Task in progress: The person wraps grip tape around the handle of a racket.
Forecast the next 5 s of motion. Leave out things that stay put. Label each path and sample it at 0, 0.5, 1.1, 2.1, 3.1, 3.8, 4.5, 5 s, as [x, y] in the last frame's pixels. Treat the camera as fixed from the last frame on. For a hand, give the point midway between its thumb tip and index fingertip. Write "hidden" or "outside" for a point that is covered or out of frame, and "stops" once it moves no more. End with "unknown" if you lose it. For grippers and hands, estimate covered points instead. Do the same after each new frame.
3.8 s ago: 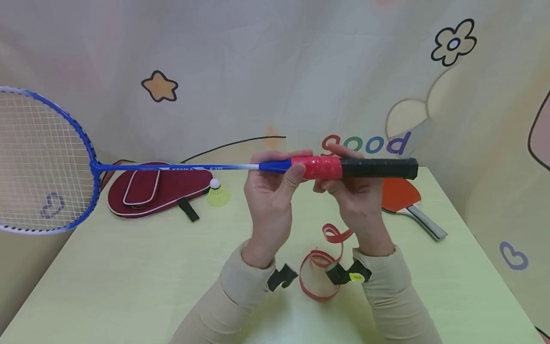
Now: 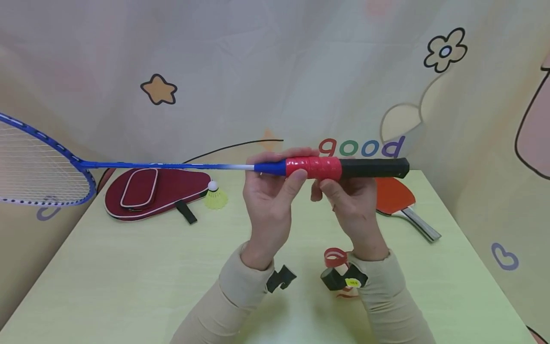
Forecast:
blue badminton racket: [191, 166] [192, 166] [215, 161] [228, 171] [220, 170] stops
red grip tape: [333, 172] [336, 173] [355, 173] [361, 182] [355, 181] [360, 187] stops
left hand: [294, 164] [294, 164] [293, 159] [283, 168] [276, 163] [281, 169] stops
right hand: [326, 172] [330, 168] [354, 167] [364, 164] [356, 159] [361, 171] stops

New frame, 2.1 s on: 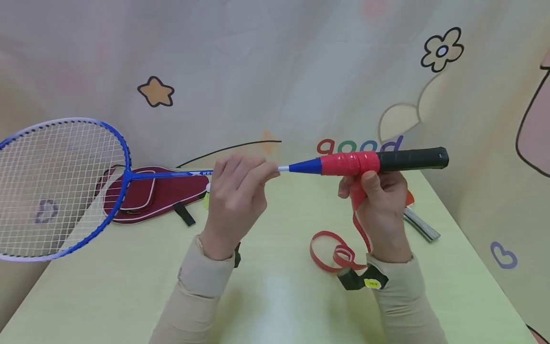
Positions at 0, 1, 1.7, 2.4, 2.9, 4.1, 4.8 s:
blue badminton racket: [225, 172] [217, 172] [219, 175] [217, 171] [216, 172] [216, 175] [215, 181]

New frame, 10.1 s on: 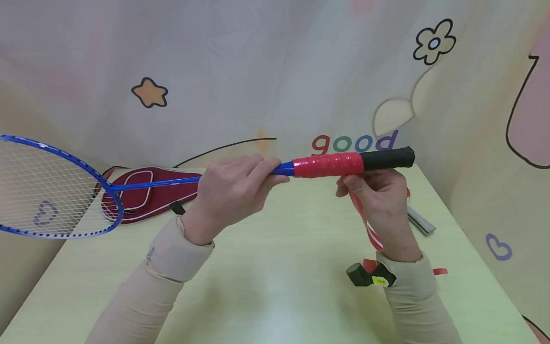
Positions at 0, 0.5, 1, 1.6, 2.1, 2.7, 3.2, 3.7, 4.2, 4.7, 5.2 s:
blue badminton racket: [198, 180] [203, 174] [200, 171] [193, 171] [199, 172] [202, 169] [197, 168] [200, 170] [199, 173] [202, 172] [204, 169]
right hand: [345, 170] [348, 169] [350, 169] [347, 173] [351, 165] [352, 172] [349, 169] [353, 167] [351, 168] [353, 167] [356, 165]

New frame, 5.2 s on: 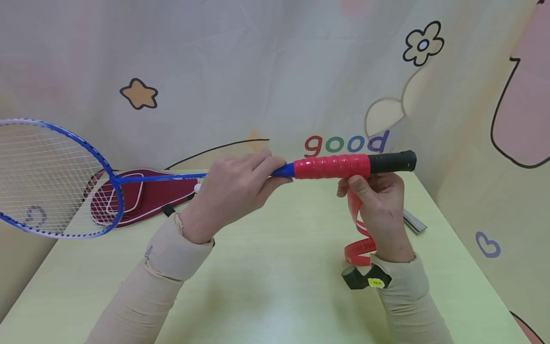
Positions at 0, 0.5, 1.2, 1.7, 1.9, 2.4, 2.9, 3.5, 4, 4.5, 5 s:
blue badminton racket: [198, 176] [197, 180] [197, 180] [194, 179] [192, 181] [192, 182] [192, 182] [195, 181] [190, 183] stops
left hand: [287, 177] [286, 180] [288, 183] [288, 183] [286, 184] [284, 186] [282, 186] [287, 182] [282, 182] [278, 185] [288, 187]

